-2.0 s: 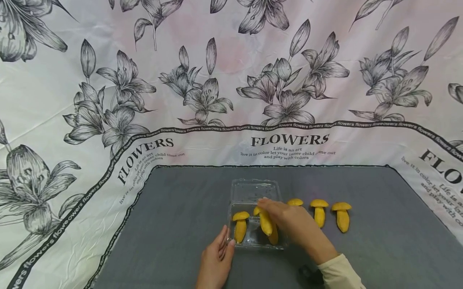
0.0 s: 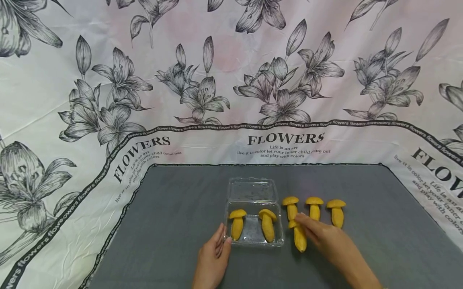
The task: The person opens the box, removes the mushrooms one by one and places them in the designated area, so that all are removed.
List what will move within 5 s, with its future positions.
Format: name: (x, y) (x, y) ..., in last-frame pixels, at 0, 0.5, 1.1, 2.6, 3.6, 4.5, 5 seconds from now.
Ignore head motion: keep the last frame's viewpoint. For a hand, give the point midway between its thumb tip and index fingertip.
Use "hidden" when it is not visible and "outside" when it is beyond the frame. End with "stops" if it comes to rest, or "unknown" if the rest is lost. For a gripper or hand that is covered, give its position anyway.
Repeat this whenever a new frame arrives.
right hand: (301, 223) (300, 227) (298, 230) (283, 216) (241, 215) stops

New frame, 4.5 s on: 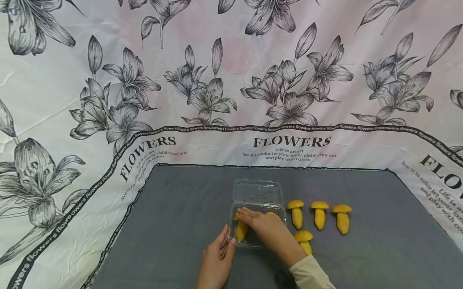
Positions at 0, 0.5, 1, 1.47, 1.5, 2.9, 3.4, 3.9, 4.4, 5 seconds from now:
yellow mushroom: (242, 227) (242, 227) (243, 227) (245, 225) (245, 225) (287, 221) (307, 222) (322, 230) (327, 241) (329, 246)
right hand: (248, 218) (248, 218) (248, 217) (250, 217) (250, 216) (291, 211) (311, 212) (323, 218) (328, 231) (328, 235)

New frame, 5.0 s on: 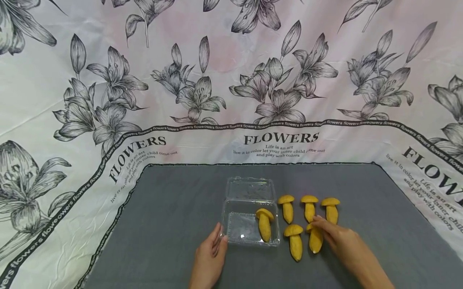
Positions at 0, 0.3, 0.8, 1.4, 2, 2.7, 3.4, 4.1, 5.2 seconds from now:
right hand: (317, 228) (317, 229) (318, 230) (322, 228) (298, 215) (267, 213) (265, 217) (264, 218) (261, 216)

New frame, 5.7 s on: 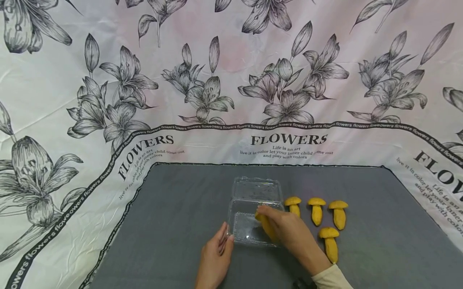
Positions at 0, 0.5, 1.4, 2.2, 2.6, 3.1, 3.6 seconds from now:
yellow mushroom: (267, 225) (274, 219) (305, 218) (341, 224) (349, 231) (352, 239) (352, 243)
right hand: (265, 213) (273, 209) (305, 206) (343, 212) (350, 216) (351, 223) (350, 227)

